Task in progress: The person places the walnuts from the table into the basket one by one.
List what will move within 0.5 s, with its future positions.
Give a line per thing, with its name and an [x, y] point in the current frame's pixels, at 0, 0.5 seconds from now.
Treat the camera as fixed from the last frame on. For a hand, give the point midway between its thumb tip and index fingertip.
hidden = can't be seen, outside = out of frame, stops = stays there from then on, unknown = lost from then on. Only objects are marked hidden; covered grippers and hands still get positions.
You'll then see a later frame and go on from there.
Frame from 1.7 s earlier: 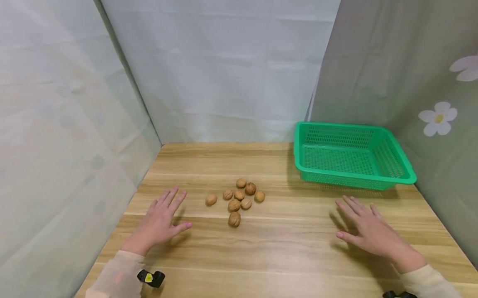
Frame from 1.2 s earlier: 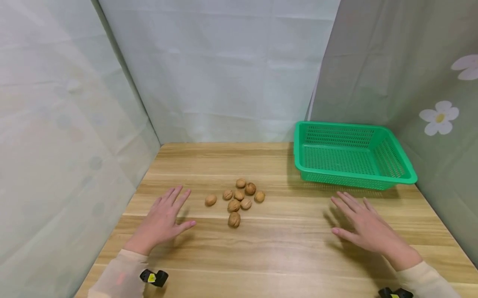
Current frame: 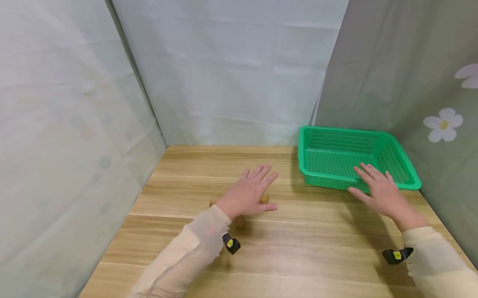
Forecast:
left hand: [271, 190] [305, 189]
right hand: [346, 179] [366, 173]

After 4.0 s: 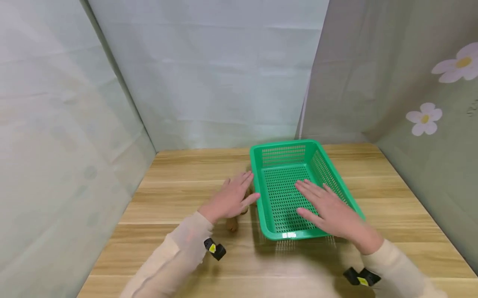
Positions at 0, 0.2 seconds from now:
left hand: [249, 185] [253, 204]
right hand: [289, 199] [320, 197]

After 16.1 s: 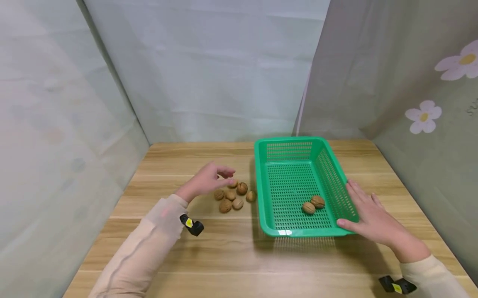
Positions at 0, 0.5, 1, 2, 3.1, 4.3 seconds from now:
small light brown walnut: [219, 195] [219, 195] [219, 194] [219, 194] [219, 186] [277, 164]

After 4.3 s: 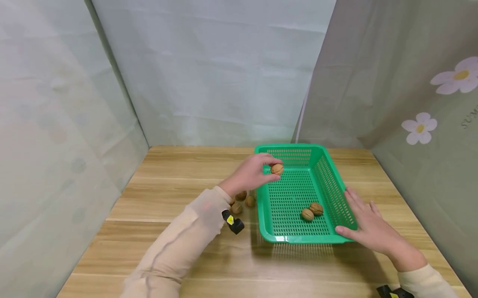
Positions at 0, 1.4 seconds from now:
small light brown walnut: [277, 169] [307, 180]
left hand: [274, 172] [304, 181]

